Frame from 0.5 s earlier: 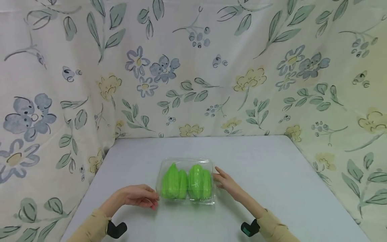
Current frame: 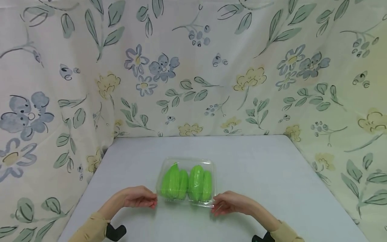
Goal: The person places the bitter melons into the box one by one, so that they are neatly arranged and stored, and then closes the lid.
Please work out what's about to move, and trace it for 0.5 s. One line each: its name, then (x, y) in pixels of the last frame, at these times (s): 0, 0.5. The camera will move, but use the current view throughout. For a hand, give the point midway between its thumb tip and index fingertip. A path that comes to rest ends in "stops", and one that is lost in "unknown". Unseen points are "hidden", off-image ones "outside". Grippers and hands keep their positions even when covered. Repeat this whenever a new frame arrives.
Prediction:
clear plastic box of green bitter melons: (186, 182) (191, 168)
left hand: (156, 201) (166, 187)
right hand: (213, 206) (216, 186)

